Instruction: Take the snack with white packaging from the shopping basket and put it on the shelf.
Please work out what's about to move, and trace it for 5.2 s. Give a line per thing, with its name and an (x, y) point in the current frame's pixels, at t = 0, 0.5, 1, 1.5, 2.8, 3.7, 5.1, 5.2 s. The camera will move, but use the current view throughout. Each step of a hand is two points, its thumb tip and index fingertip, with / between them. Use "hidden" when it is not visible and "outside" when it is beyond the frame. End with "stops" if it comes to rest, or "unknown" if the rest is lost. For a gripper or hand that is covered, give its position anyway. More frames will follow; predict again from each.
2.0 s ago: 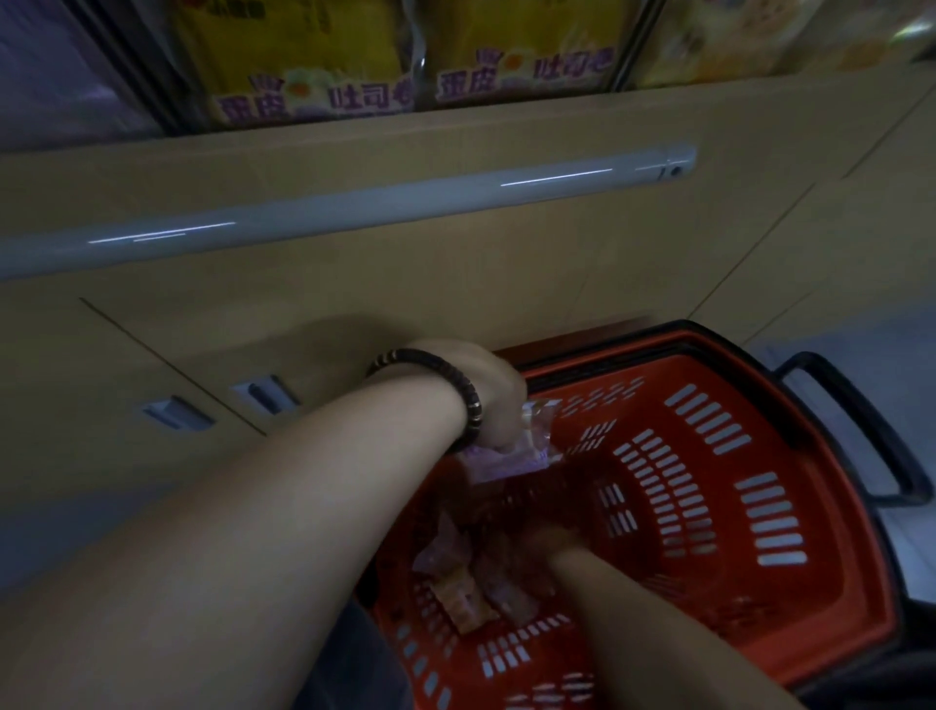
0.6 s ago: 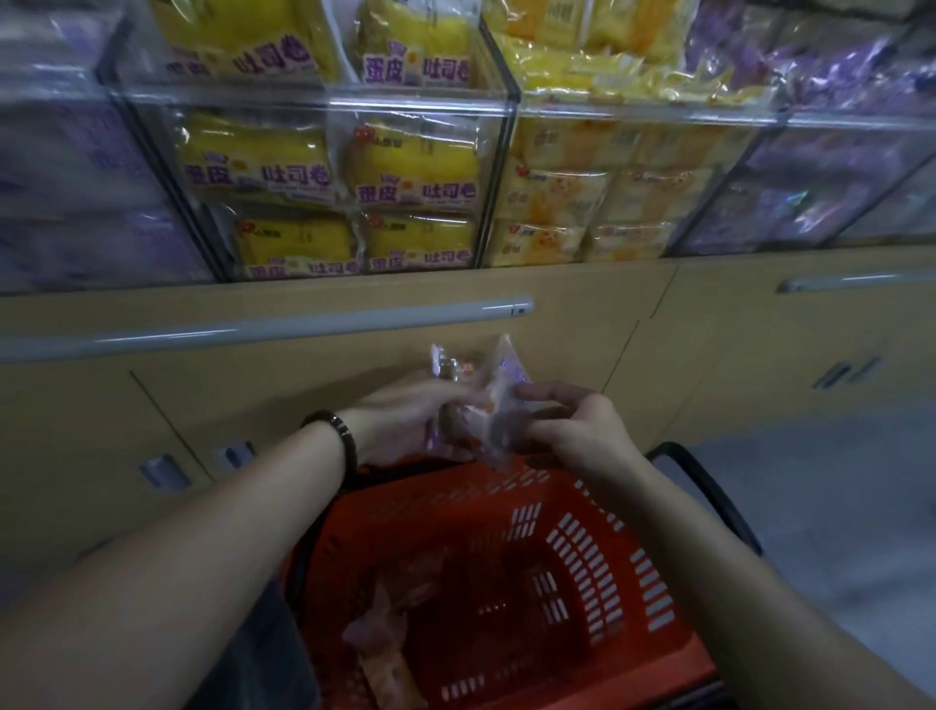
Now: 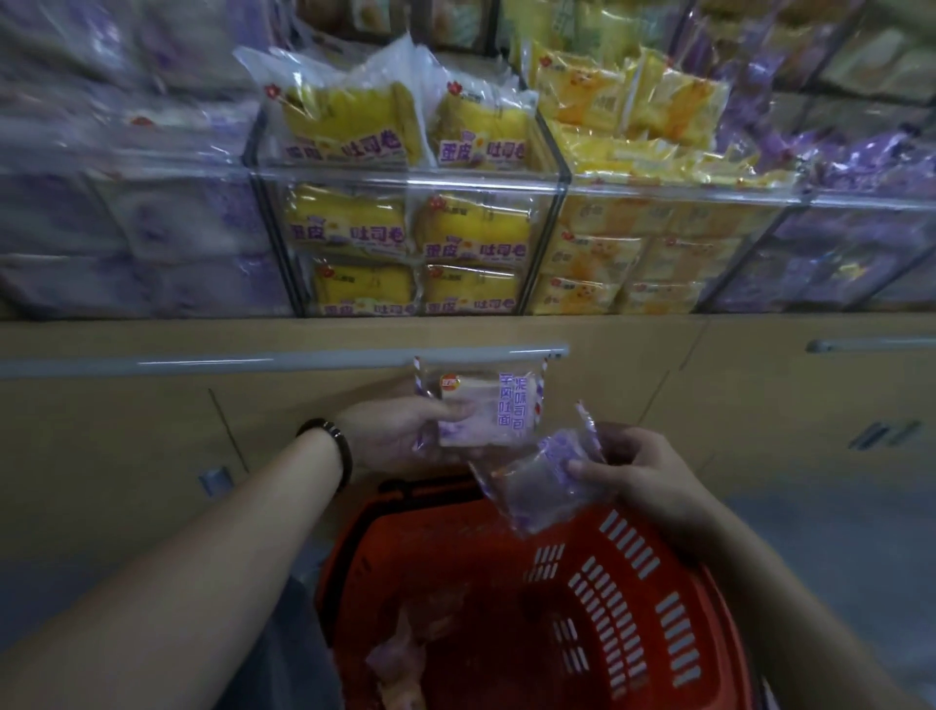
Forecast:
purple and white bread packet: (483, 408) (340, 348) outside (57, 22) (39, 9) hidden hidden hidden
purple and white bread packet: (543, 477) (499, 369) outside (200, 35) (188, 30) hidden hidden hidden
small yellow-orange cake packet: (402, 694) (402, 694) (402, 694) (402, 694) (402, 694) (402, 694) (430, 610) (422, 578)
left hand: (469, 417)/(483, 426) (291, 343)/(295, 340) outside outside outside (473, 559)/(451, 560) (444, 547)/(433, 526) (438, 560)/(432, 527)
right hand: (567, 466)/(565, 454) (515, 397)/(528, 278) outside outside (114, 17)/outside (467, 562)/(478, 580) (429, 620)/(429, 614) (426, 589)/(419, 577)

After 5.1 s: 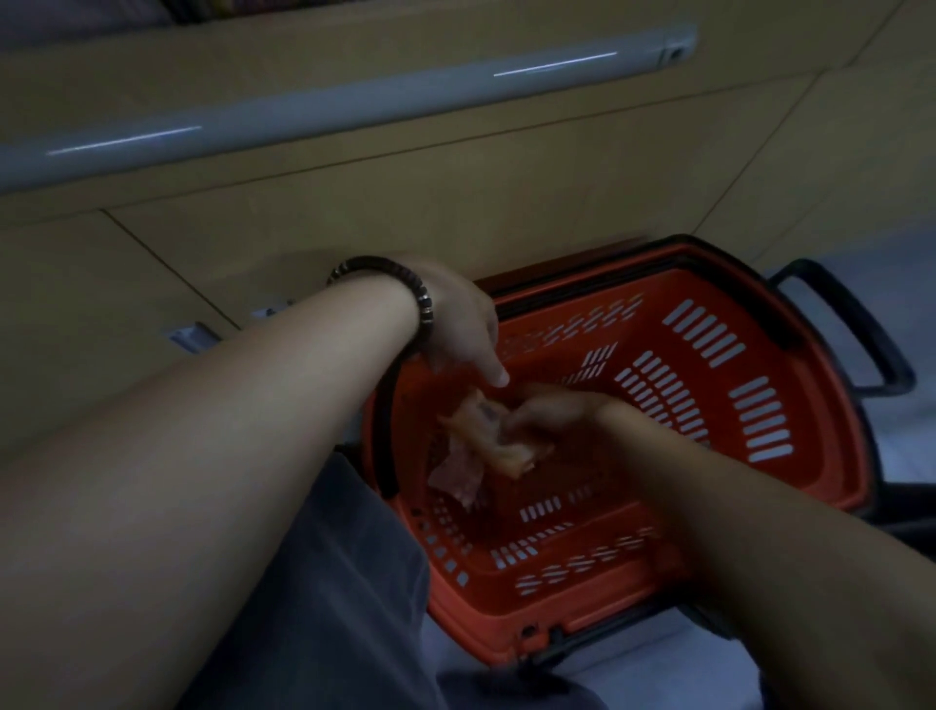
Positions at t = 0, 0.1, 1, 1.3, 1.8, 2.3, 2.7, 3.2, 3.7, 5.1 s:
small yellow-orange cake packet: (493, 435) (485, 411) (459, 346) (458, 334) (531, 295) (626, 250) hidden hidden hidden hidden
yellow toast roll in white wrapper: (458, 473) (458, 473) (465, 467) (540, 412) (718, 306) (756, 152) hidden hidden hidden hidden
left hand: (511, 377)/(485, 353) (506, 393)/(484, 354) (467, 329)/(496, 319) (471, 306)/(492, 320) (582, 197)/(573, 262) (680, 208)/(655, 209) unknown
right hand: (496, 446)/(488, 435) (490, 420)/(475, 405) (475, 492)/(470, 502) (575, 419)/(521, 385) (720, 319)/(649, 259) (710, 186)/(712, 134) unknown

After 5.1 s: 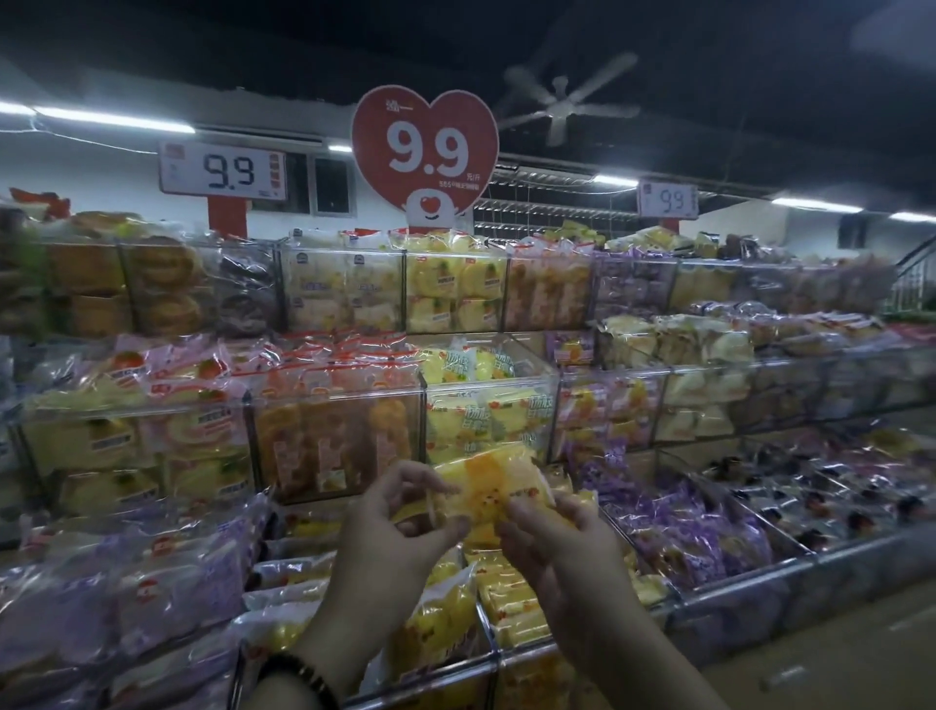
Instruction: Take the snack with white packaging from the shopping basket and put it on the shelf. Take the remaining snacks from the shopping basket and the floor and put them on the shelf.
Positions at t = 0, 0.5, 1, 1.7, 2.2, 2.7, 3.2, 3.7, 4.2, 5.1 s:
small yellow-orange cake packet: (490, 490) (516, 475) (490, 520) (501, 528) stops
yellow toast roll in white wrapper: (427, 627) (439, 611) (429, 618) (441, 613) (428, 624) stops
purple and white bread packet: outside outside outside outside outside outside outside outside outside (346, 700)
left hand: (473, 521)/(452, 495) (455, 597)/(434, 568) (427, 652)/(418, 601) (420, 629)/(419, 607) outside outside outside outside outside (296, 706)/(278, 690)
right hand: (506, 509)/(525, 491) (539, 492)/(529, 459) (507, 529)/(486, 497) (516, 595)/(518, 578) outside outside outside outside outside (383, 679)/(373, 672)

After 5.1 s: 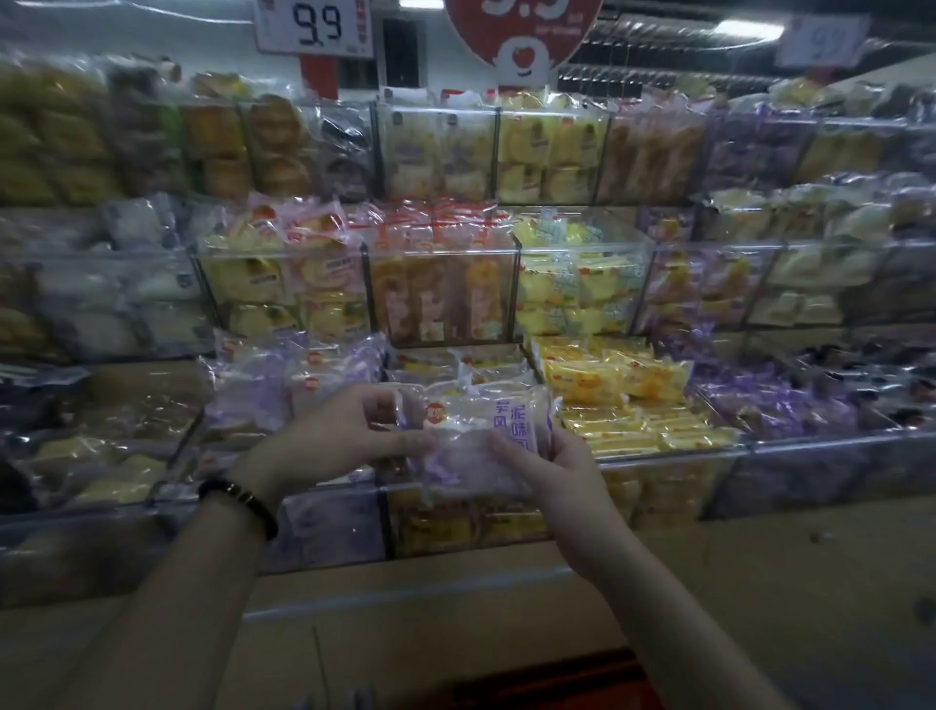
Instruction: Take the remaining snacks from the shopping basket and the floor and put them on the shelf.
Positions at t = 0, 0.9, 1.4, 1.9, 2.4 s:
purple and white bread packet: (333, 378) (333, 378) (320, 369) (328, 358) (339, 357)
purple and white bread packet: (475, 439) (314, 401) (331, 404) stops
left hand: (436, 444)/(420, 438) (284, 421)/(272, 398) (240, 301)/(241, 322) (290, 336)/(296, 337) (243, 447)/(245, 446)
right hand: (497, 439)/(486, 439) (358, 406)/(358, 379) (340, 334)/(349, 348) (335, 330)/(334, 334) (292, 415)/(302, 405)

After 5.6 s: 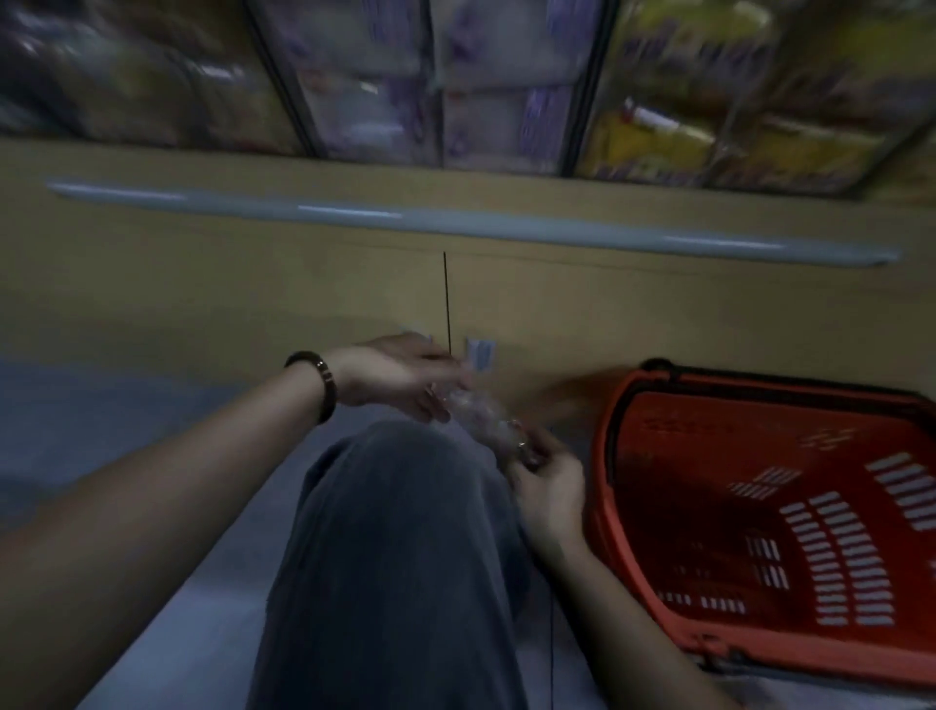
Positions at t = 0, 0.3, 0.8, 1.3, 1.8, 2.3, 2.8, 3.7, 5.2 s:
purple and white bread packet: (484, 420) (538, 324) outside outside outside outside outside outside outside
left hand: (477, 370)/(472, 394) (484, 351)/(493, 294) outside unknown
right hand: (497, 435)/(499, 423) (579, 372)/(591, 344) outside outside outside outside outside outside outside

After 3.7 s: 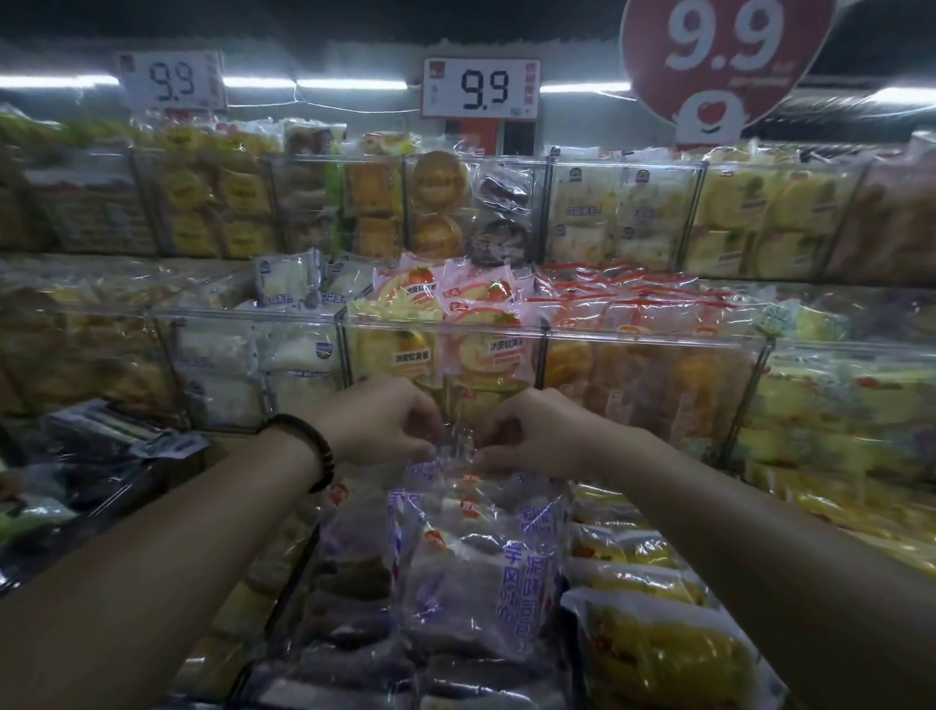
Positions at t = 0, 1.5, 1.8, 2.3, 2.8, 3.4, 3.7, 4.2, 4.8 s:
purple and white bread packet: (497, 476) (496, 476) (495, 479) (498, 478) (496, 483) (491, 489) (497, 513) (500, 483) (489, 481)
left hand: (436, 451)/(440, 437) (398, 420)/(408, 428) (417, 457)/(419, 428) (426, 456)/(424, 430) (426, 453)/(424, 435) (425, 478)/(441, 455) (397, 477)/(410, 468) (394, 473)/(406, 466) (396, 467)/(423, 445)
right hand: (477, 454)/(483, 446) (515, 403)/(498, 404) (515, 407)/(497, 403) (486, 425)/(490, 425) (487, 438)/(483, 439) (476, 481)/(478, 474) (471, 526)/(467, 505) (507, 431)/(473, 418) (492, 436)/(475, 432)

